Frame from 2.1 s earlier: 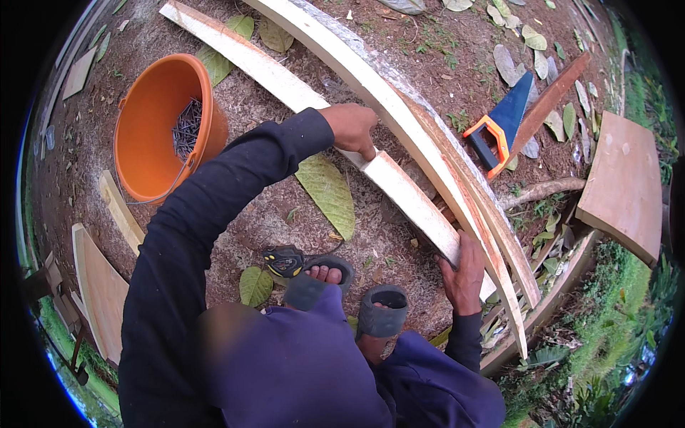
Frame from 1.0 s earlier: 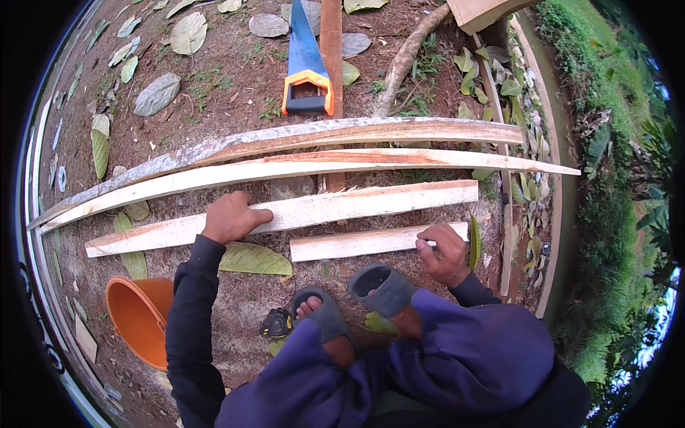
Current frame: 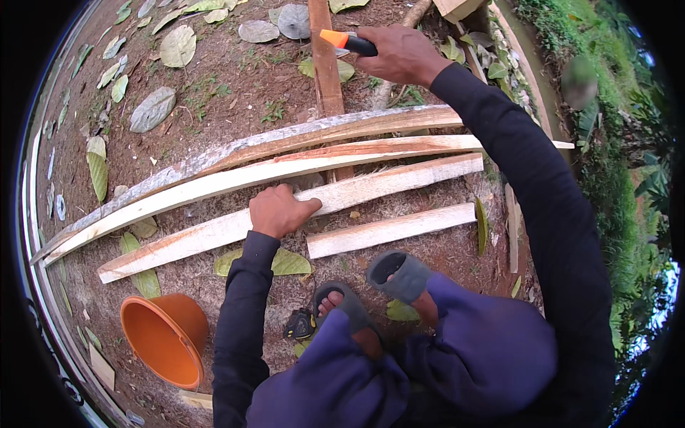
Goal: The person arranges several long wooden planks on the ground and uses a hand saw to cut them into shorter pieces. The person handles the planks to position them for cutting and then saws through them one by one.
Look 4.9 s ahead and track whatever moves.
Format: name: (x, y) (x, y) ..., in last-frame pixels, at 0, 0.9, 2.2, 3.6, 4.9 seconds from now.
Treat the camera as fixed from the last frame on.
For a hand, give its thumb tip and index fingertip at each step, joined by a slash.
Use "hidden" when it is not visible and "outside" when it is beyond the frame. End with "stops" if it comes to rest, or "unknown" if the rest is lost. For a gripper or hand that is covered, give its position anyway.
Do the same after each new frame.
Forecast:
hand saw with orange handle: (340, 42) (534, 105) (434, 196) (407, 145) (430, 185)
long pale wooden plank: (321, 200) (377, 123) (357, 125) stops
left hand: (311, 204)/(287, 205) (374, 121)/(343, 128) (362, 126)/(335, 135) stops
right hand: (361, 59)/(367, 43) (556, 144)/(549, 141) (435, 253)/(440, 218) (418, 210)/(419, 174) (429, 243)/(433, 203)

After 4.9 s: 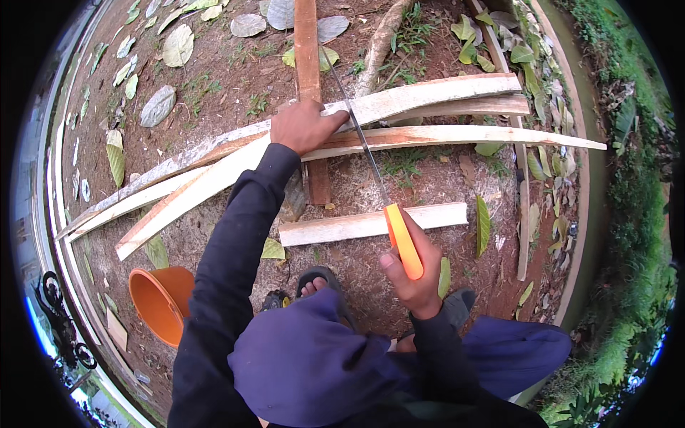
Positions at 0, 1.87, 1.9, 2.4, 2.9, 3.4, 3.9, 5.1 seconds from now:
hand saw with orange handle: (381, 190) (370, 154) (381, 182) (388, 210) (395, 226) (349, 104) (358, 121) (403, 261)
long pale wooden plank: (340, 113) (335, 125) (334, 124) (332, 122) (332, 125) (335, 117) (341, 128) (346, 133)
left hand: (346, 115)/(316, 125) (323, 114)/(312, 121) (321, 115)/(311, 122) (319, 111)/(307, 120) (322, 110)/(307, 119) (319, 119)/(308, 124) (326, 121)/(315, 129) (328, 119)/(321, 134)
right hand: (381, 252)/(397, 207) (388, 207)/(388, 177) (396, 231)/(396, 199) (404, 263)/(406, 226) (411, 281)/(414, 242) (354, 161)/(359, 134) (365, 166)/(368, 140) (430, 338)/(432, 296)

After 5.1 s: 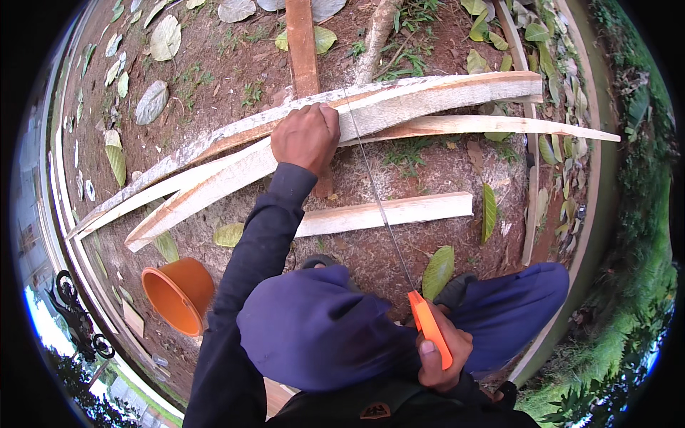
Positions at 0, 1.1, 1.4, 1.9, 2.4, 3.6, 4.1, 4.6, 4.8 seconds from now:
hand saw with orange handle: (402, 262) (375, 154) (401, 241) (387, 207) (375, 155) (402, 253) (393, 230) (382, 175) (379, 199)
long pale wooden plank: (345, 121) (343, 116) (341, 118) (341, 120) (344, 117) (337, 114) (333, 107) (341, 106) (328, 108)
left hand: (325, 108)/(319, 123) (326, 105)/(315, 122) (321, 103)/(312, 121) (321, 105)/(311, 123) (325, 100)/(314, 118) (316, 100)/(306, 118) (314, 94)/(303, 110) (329, 96)/(315, 107) (316, 95)/(303, 107)
right hand: (424, 339)/(429, 298) (385, 215)/(390, 177) (412, 300)/(419, 258) (394, 257)/(400, 218) (377, 200)/(383, 167) (417, 307)/(419, 270) (406, 288)/(412, 249) (393, 229)/(396, 198) (388, 246)/(395, 212)

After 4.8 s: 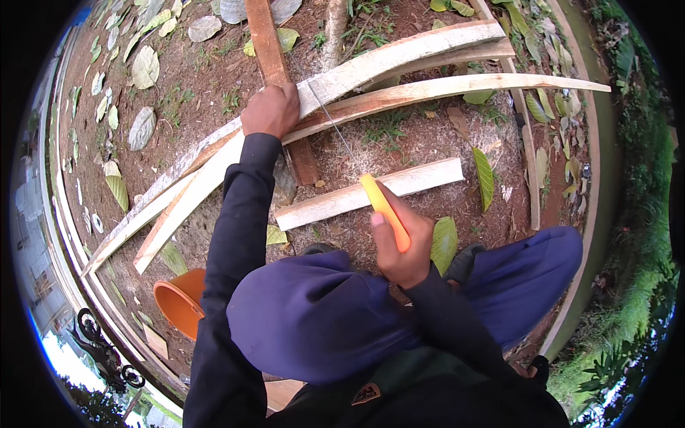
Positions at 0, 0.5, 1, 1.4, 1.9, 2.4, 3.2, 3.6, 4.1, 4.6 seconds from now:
hand saw with orange handle: (359, 171) (376, 206) (388, 223) (382, 207) (389, 223) (384, 222) (375, 192) (351, 151) (372, 195) (394, 221)
long pale wooden plank: (305, 98) (301, 99) (303, 99) (302, 99) (304, 98) (300, 99) (304, 99) (304, 98) (284, 98) (281, 103)
left hand: (290, 88)/(282, 102) (287, 90)/(274, 105) (285, 83)/(271, 102) (289, 85)/(274, 100) (288, 82)/(274, 100) (287, 94)/(276, 107) (290, 89)/(277, 104) (291, 82)/(276, 99) (277, 83)/(260, 95) (273, 91)/(261, 96)
right hand: (374, 217)/(377, 183) (397, 264)/(401, 223) (411, 289)/(416, 252) (402, 262)/(404, 223) (409, 271)/(411, 234) (408, 279)/(410, 242) (395, 238)/(392, 202) (366, 196)/(366, 167) (391, 256)/(397, 219) (408, 277)/(416, 242)

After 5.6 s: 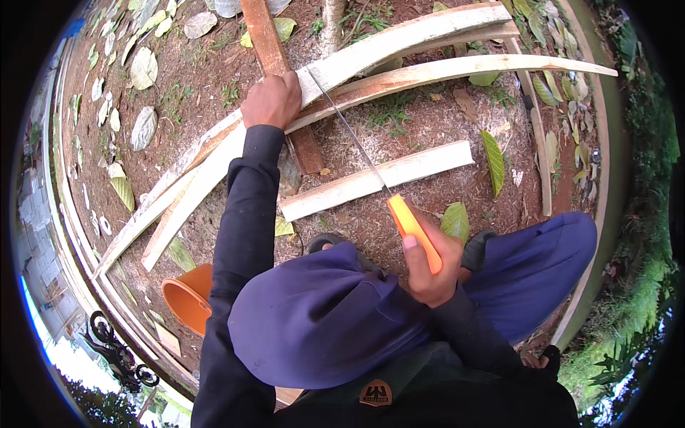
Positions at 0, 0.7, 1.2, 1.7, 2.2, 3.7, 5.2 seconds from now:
hand saw with orange handle: (384, 186) (338, 101) (350, 126) (348, 123) (341, 109) (372, 122) (368, 126)
long pale wooden plank: (306, 86) (307, 83) (313, 75) (321, 91) (314, 82) (332, 81) (332, 70)
left hand: (288, 78)/(278, 96) (291, 78)/(283, 89) (289, 62)/(282, 89) (321, 77)/(306, 88) (320, 94)/(298, 79) (335, 76)/(312, 86) (321, 56)/(309, 71)
right hand: (407, 237)/(405, 200) (353, 129)/(348, 118) (372, 180)/(373, 137) (366, 178)/(367, 147) (358, 164)/(362, 130) (394, 179)/(397, 146) (389, 189)/(392, 151)

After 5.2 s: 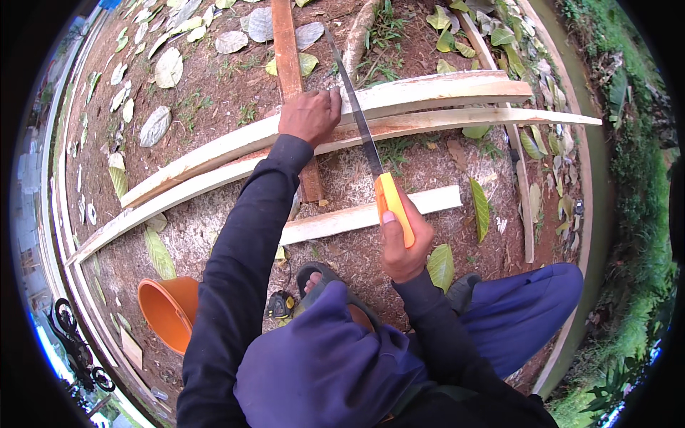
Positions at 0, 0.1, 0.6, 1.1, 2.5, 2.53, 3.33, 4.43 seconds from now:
hand saw with orange handle: (374, 158) (377, 157) (385, 172) (384, 186) (400, 209) (400, 210) (391, 201) (382, 183)
long pale wooden plank: (345, 108) (346, 102) (348, 123) (348, 123) (351, 132) (352, 134) (348, 121) (322, 117)
left hand: (338, 93)/(324, 106) (337, 87)/(324, 103) (348, 123)/(329, 120) (351, 139)/(325, 121) (359, 148)/(329, 134) (360, 149)/(329, 135) (353, 131)/(326, 122) (339, 140)/(310, 109)
right hand: (387, 215)/(392, 183) (392, 219)/(397, 185) (402, 229)/(403, 201) (387, 236)/(396, 202) (409, 269)/(416, 234) (409, 270)/(416, 235) (397, 259)/(407, 227) (395, 240)/(403, 205)

